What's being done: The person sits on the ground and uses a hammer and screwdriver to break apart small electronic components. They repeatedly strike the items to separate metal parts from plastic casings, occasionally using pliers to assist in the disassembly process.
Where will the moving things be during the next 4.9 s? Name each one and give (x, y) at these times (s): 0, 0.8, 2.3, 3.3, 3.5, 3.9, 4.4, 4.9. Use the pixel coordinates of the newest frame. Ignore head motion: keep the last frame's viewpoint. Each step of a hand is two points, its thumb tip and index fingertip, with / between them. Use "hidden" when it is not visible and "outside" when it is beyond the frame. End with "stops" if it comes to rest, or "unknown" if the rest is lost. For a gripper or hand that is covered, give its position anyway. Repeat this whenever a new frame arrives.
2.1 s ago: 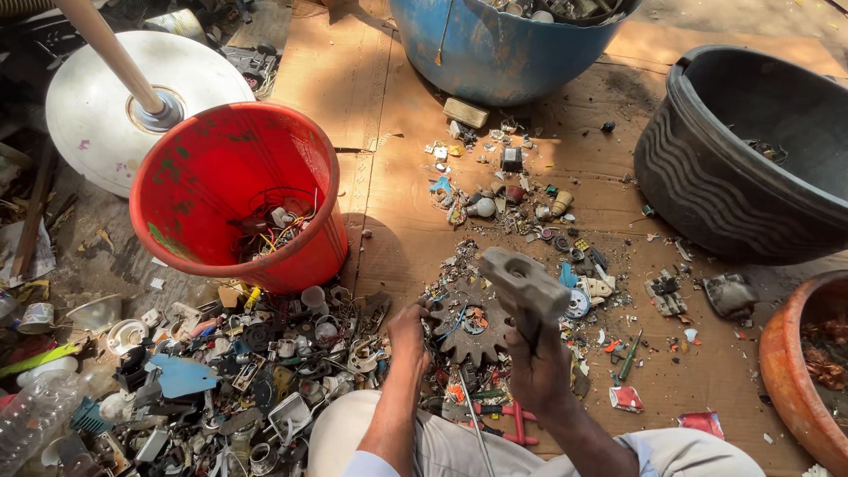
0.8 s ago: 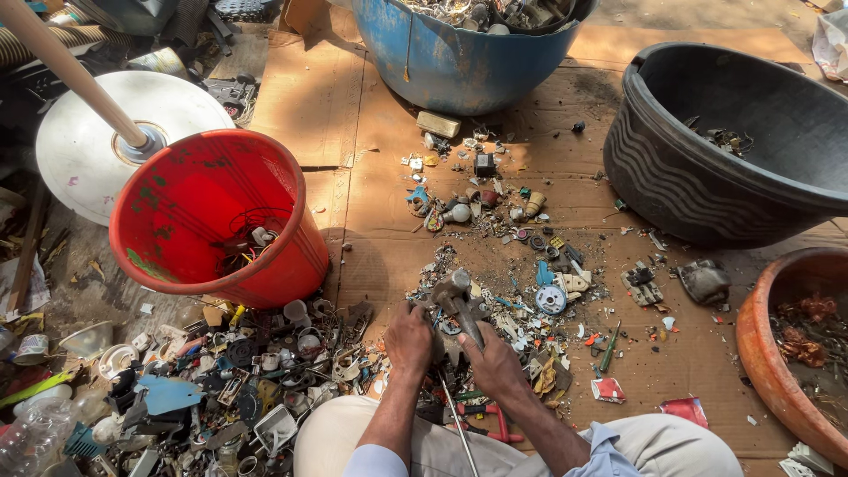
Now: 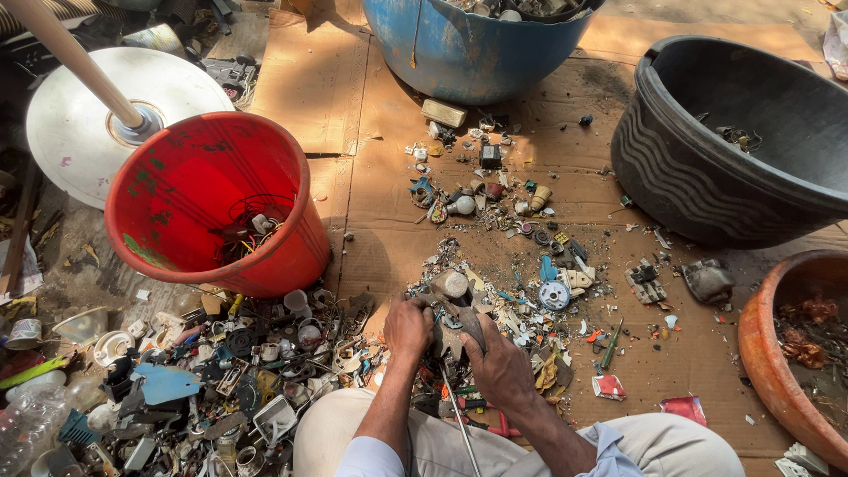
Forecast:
metal hammer: (465, 310) (460, 312) (459, 308) (464, 309) (480, 300) (477, 342) (476, 349) (476, 349)
small dark electrical component: (427, 303) (426, 304) (422, 303) (419, 305) (424, 305) (428, 306) (456, 358) (470, 412)
left hand: (426, 311)/(424, 305) (427, 313)/(424, 306) (424, 314)/(421, 306) (416, 308)/(418, 298) (432, 310)/(427, 303) (426, 308)/(424, 303) (455, 369)/(460, 358) (468, 412)/(476, 410)
right hand: (464, 340)/(477, 320) (464, 341)/(475, 319) (462, 335)/(471, 324) (466, 336)/(471, 324) (477, 325)/(478, 320) (466, 348)/(478, 362) (463, 357)/(452, 353) (486, 414)/(474, 406)

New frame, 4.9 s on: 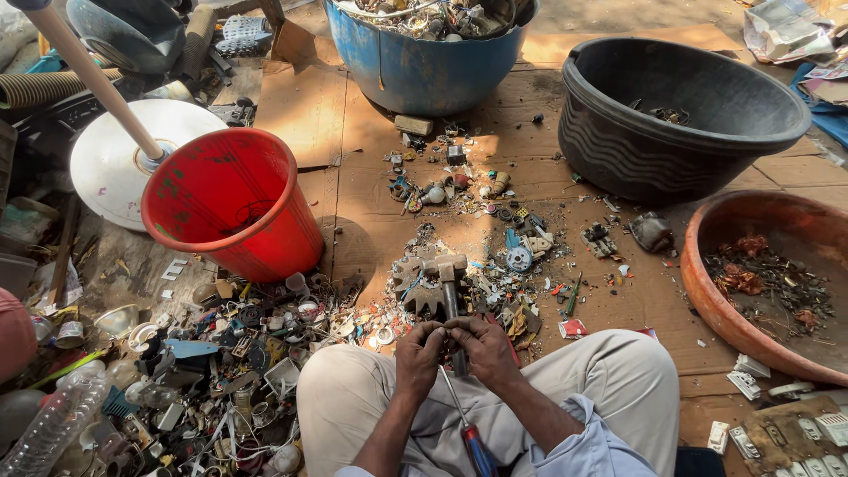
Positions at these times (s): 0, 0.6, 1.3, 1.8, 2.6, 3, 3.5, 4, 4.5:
small dark electrical component: (443, 331) (449, 340) (448, 342) (444, 341) (446, 338) (446, 340) (425, 321) (405, 304) (387, 289)
left hand: (440, 330)/(447, 330) (444, 338)/(444, 335) (450, 345)/(448, 340) (438, 337)/(443, 337) (444, 340)/(441, 341) (445, 337)/(444, 337) (396, 321)/(409, 322) (374, 286)/(379, 290) (384, 284)/(386, 284)
right hand: (455, 332)/(446, 328) (461, 331)/(452, 331) (460, 340)/(448, 338) (464, 331)/(449, 333) (450, 344)/(447, 336) (457, 336)/(450, 336) (687, 240)/(663, 228) (460, 272)/(460, 265) (410, 263)/(408, 262)

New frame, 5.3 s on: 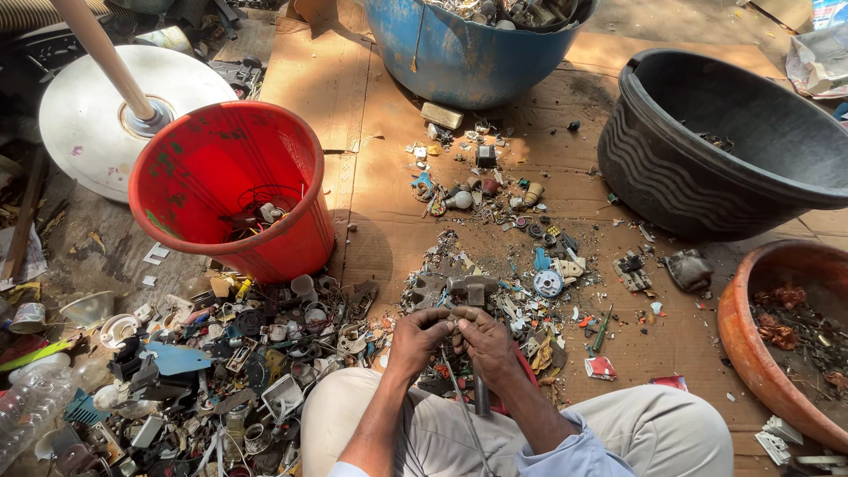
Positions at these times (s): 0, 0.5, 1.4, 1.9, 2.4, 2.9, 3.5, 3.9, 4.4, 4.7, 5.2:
metal hammer: (476, 305) (476, 305) (477, 317) (468, 318) (467, 310) (466, 311) (460, 314) (462, 312) (463, 312) (460, 314) (464, 307)
small dark electrical component: (452, 319) (454, 322) (423, 314) (425, 318) (427, 311) (425, 308) (427, 312) stops
left hand: (449, 323)/(449, 315) (449, 323)/(453, 320) (425, 310)/(422, 308) (425, 311)/(425, 312) (425, 312)/(426, 316) (427, 313)/(424, 315) (430, 313)/(424, 311) (431, 315)/(425, 315) (427, 311)/(424, 309) (428, 316)/(425, 312) (424, 314)/(427, 316)
right hand: (462, 321)/(454, 312) (461, 323)/(455, 319) (475, 326)/(467, 339) (472, 347)/(487, 321) (474, 346)/(487, 317) (472, 347)/(485, 316) (474, 349)/(483, 321) (476, 350)/(486, 323) (473, 345)/(483, 315) stops

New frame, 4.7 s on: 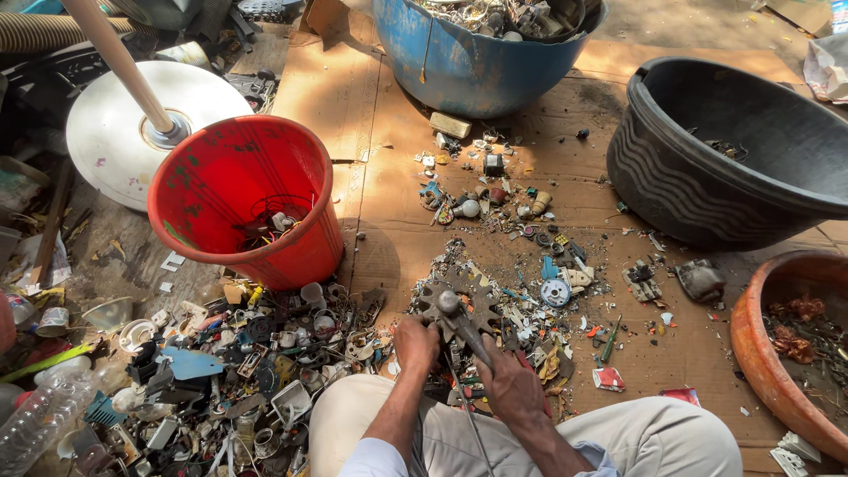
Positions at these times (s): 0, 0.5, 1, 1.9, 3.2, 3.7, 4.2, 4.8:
small dark electrical component: (429, 325) (430, 330) (426, 329) (431, 329) (480, 371) (486, 365) stops
left hand: (433, 328)/(430, 324) (430, 326)/(432, 328) (427, 322)/(428, 325) (426, 325)/(432, 325) (480, 373)/(480, 368) (484, 364)/(491, 366) (475, 359)/(485, 359) (480, 357)/(485, 363)
right hand: (477, 362)/(489, 331) (477, 356)/(487, 333) (473, 361)/(487, 332) (472, 361)/(485, 333) (489, 371)/(480, 357) (493, 369)/(487, 359) stops

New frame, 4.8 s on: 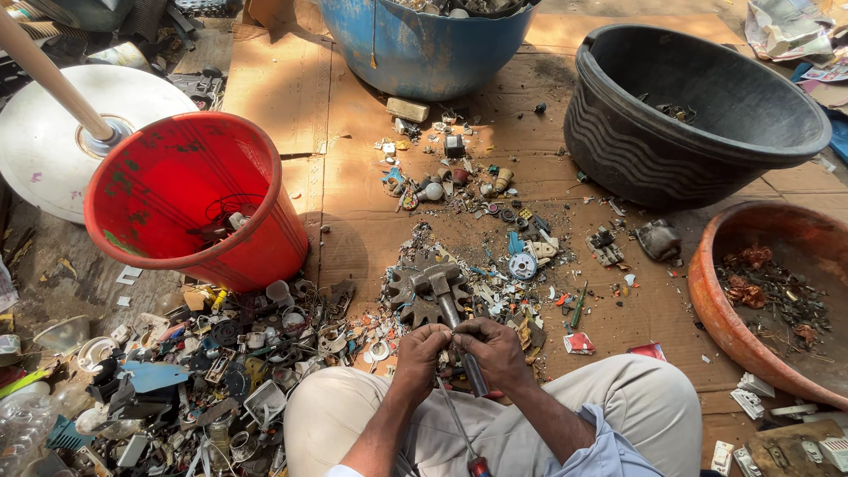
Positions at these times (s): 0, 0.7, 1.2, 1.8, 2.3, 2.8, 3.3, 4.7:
small dark electrical component: (450, 335) (451, 333) (455, 336) (453, 334) (450, 336) (454, 347) (437, 356) (433, 330)
left hand: (447, 331)/(453, 337) (448, 332)/(457, 331) (449, 334)/(456, 336) (450, 332)/(455, 336) (449, 333)/(451, 335) (456, 351)/(461, 338) (416, 312)/(447, 318) (423, 328)/(433, 306)
right hand: (460, 337)/(456, 332) (459, 336)/(456, 331) (462, 332)/(457, 329) (461, 333)/(457, 334) (457, 331)/(459, 331) (466, 322)/(449, 337) (476, 313)/(440, 338) (447, 330)/(437, 317)

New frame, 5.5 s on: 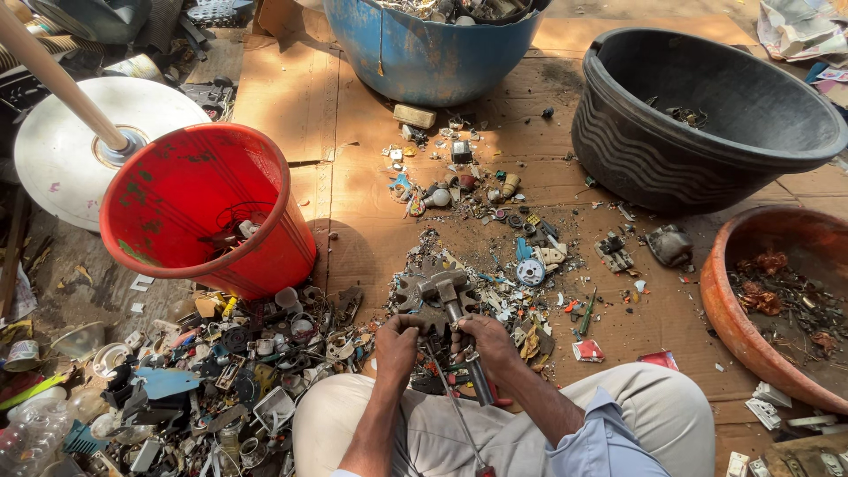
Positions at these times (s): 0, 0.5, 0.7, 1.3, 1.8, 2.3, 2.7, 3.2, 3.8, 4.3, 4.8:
metal hammer: (456, 314) (456, 314) (456, 314) (457, 318) (439, 310) (448, 305) (446, 306) (465, 303) (463, 295) (444, 300) (437, 311)
small dark electrical component: (420, 331) (448, 335) (442, 331) (401, 305) (402, 300) (401, 306) (404, 304) (388, 318) (392, 318) (394, 314) (392, 323)
left hand: (418, 331)/(426, 320) (442, 334)/(445, 325) (431, 330)/(433, 323) (407, 310)/(399, 304) (409, 308)/(397, 300) (408, 308)/(398, 300) (412, 309)/(400, 300) (374, 310)/(378, 307) (365, 313)/(391, 306) stops
right hand: (464, 320)/(456, 331) (455, 324)/(452, 334) (453, 329)/(450, 330) (453, 324)/(453, 342) (449, 339)/(460, 331) (452, 331)/(462, 334) (454, 333)/(465, 335) (467, 342)/(470, 325) (461, 336)/(469, 317) (452, 336)/(459, 328) (445, 337)/(456, 333)

